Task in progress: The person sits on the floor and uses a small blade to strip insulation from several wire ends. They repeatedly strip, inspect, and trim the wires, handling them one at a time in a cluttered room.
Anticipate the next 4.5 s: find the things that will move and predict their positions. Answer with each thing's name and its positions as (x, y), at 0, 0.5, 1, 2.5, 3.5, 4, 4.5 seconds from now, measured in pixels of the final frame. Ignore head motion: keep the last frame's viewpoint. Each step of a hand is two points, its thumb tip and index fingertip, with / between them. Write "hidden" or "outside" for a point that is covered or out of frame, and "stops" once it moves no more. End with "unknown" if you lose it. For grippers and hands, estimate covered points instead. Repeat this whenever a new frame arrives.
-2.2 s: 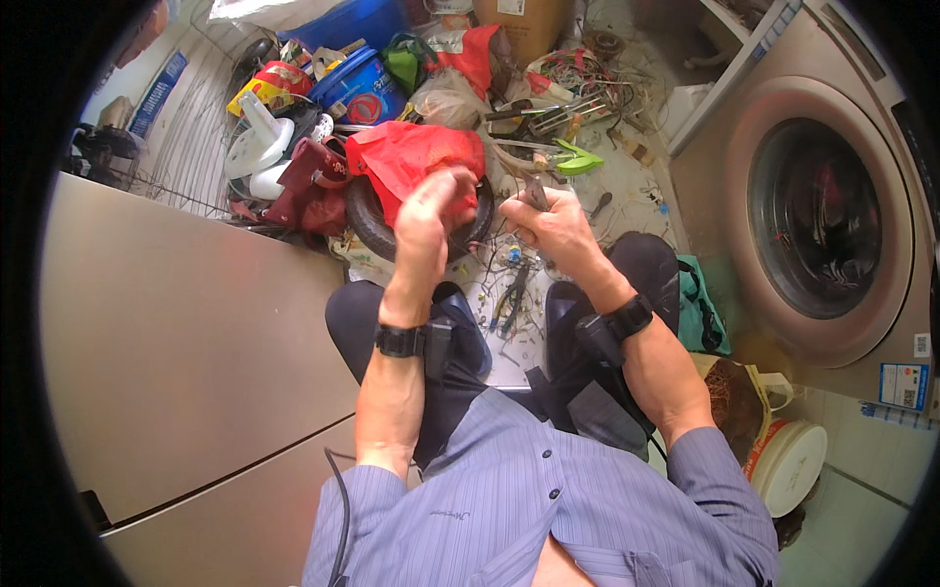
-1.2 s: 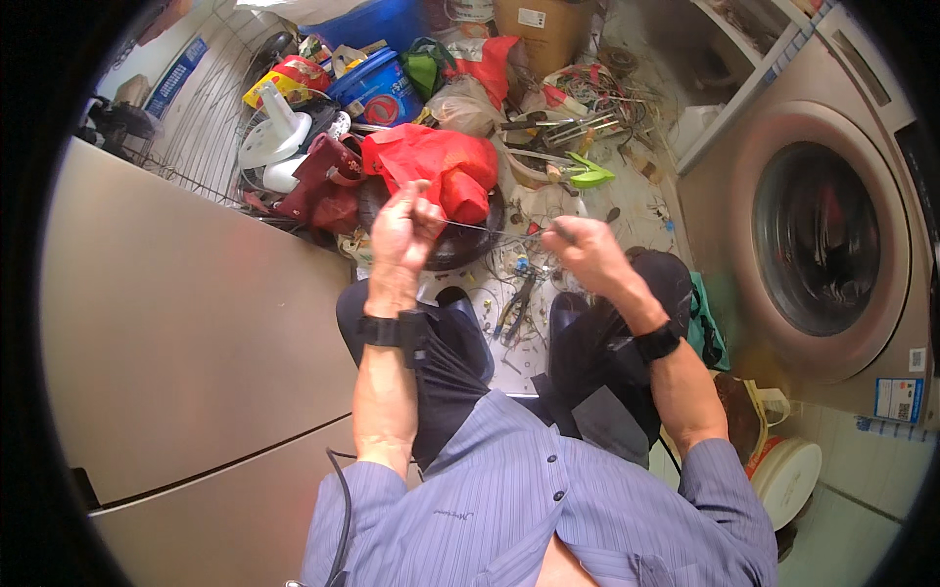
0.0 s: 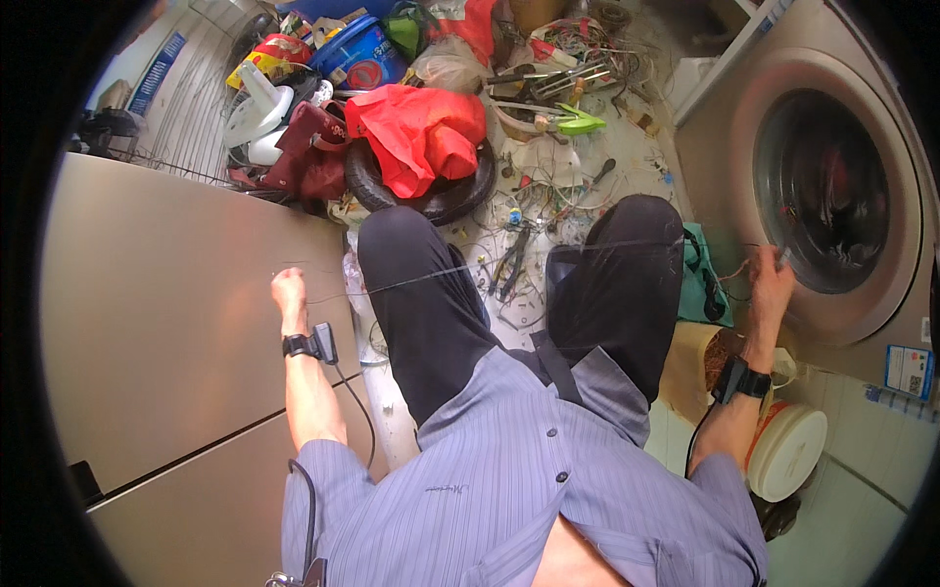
small metal blade: (783, 258) (736, 250) (511, 293) (705, 75) (627, 73) (571, 127) (543, 132)
long thin wire: (529, 252) (560, 256) (482, 283) (622, 157) (564, 142) (515, 125) (502, 138)
left hand: (298, 269)/(296, 268) (443, 299)/(432, 281) (465, 290)/(457, 288) (636, 216)/(624, 181) (509, 196)/(526, 171) (466, 134)/(478, 152) (491, 134)/(502, 139)
right hand: (761, 244)/(756, 254) (733, 248)/(733, 238) (515, 300)/(516, 287) (638, 79)/(632, 108) (598, 68)/(586, 74) (552, 130)/(549, 124) (515, 142)/(510, 148)

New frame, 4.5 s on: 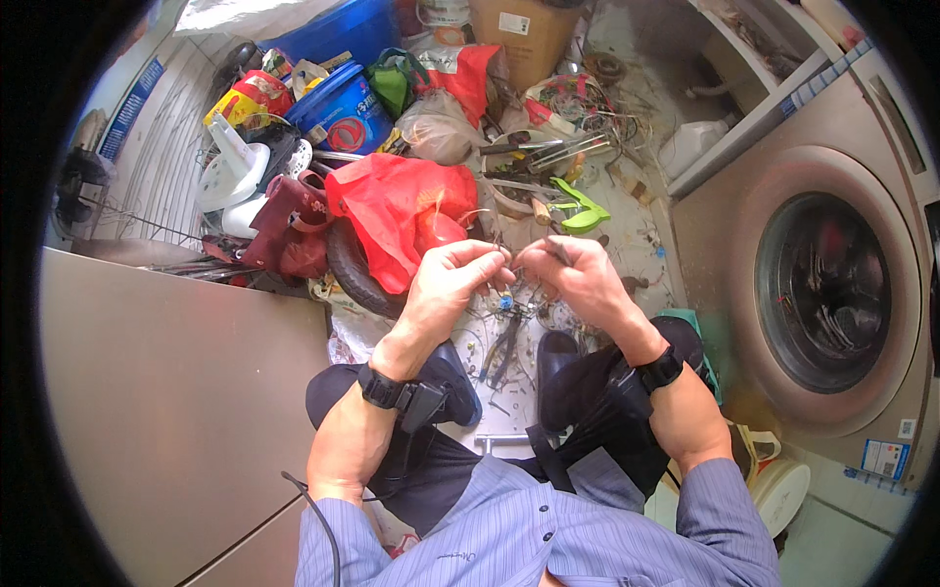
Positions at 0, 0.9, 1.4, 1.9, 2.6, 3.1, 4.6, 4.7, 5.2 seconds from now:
small metal blade: (555, 252) (566, 245) (564, 251) (583, 244) (615, 229) (584, 234) (538, 261) (520, 273) (588, 242)
long thin wire: (511, 260) (514, 240) (526, 259) (538, 269) (556, 275) (537, 271) (475, 295) (471, 285) (484, 244)
left hand: (500, 258)/(510, 260) (464, 237)/(483, 231) (498, 248)/(510, 255) (513, 253)/(521, 261) (516, 268)/(521, 276) (475, 206)/(499, 222) (416, 201)/(434, 209) (422, 201)/(439, 210) (370, 195)/(382, 197)
right hand: (525, 265)/(518, 268) (546, 225)/(532, 235) (550, 217)/(538, 231) (569, 205)/(557, 215) (608, 189)/(599, 199) (586, 188)/(575, 199) (515, 278)/(503, 275) (495, 287)/(481, 290) (560, 253)/(557, 258)

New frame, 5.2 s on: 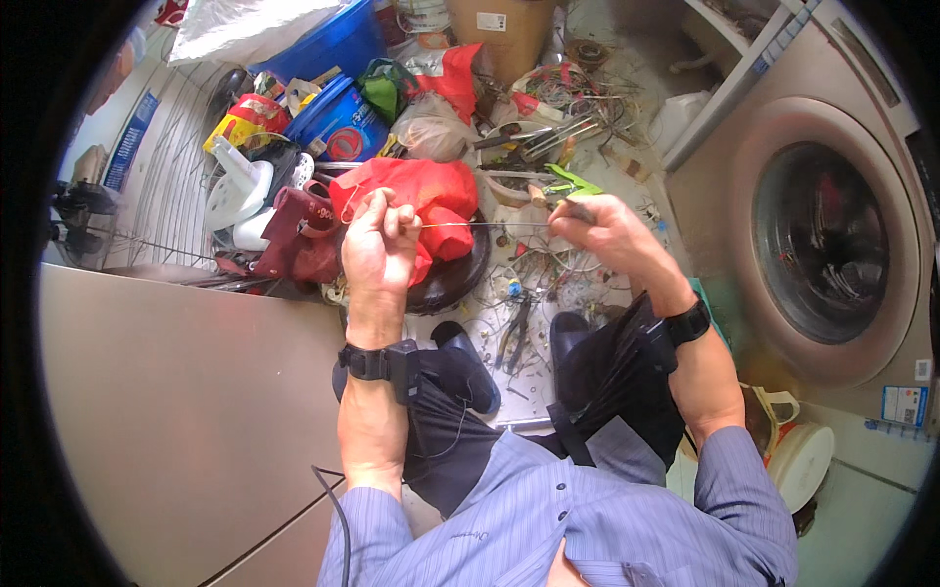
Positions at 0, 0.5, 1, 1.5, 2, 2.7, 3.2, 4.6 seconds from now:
small metal blade: (579, 213) (746, 225) (696, 293) (635, 361) (658, 329) (708, 248) (735, 196) (655, 358)
long thin wire: (482, 225) (546, 224) (593, 243) (595, 331) (592, 339) (628, 331) (604, 339) (597, 341)
left hand: (372, 192)/(384, 192) (327, 209)/(333, 212) (409, 197)/(429, 204) (558, 268)/(575, 284) (535, 323)/(545, 336) (585, 402)/(585, 401) (506, 441)/(509, 445) (590, 359)/(592, 365)
right hand: (554, 225)/(552, 231) (717, 226)/(720, 233) (720, 242)/(720, 239) (629, 306)/(606, 324) (638, 299)/(635, 306) (690, 232)/(689, 237) (718, 191)/(717, 194) (659, 327)/(634, 329)

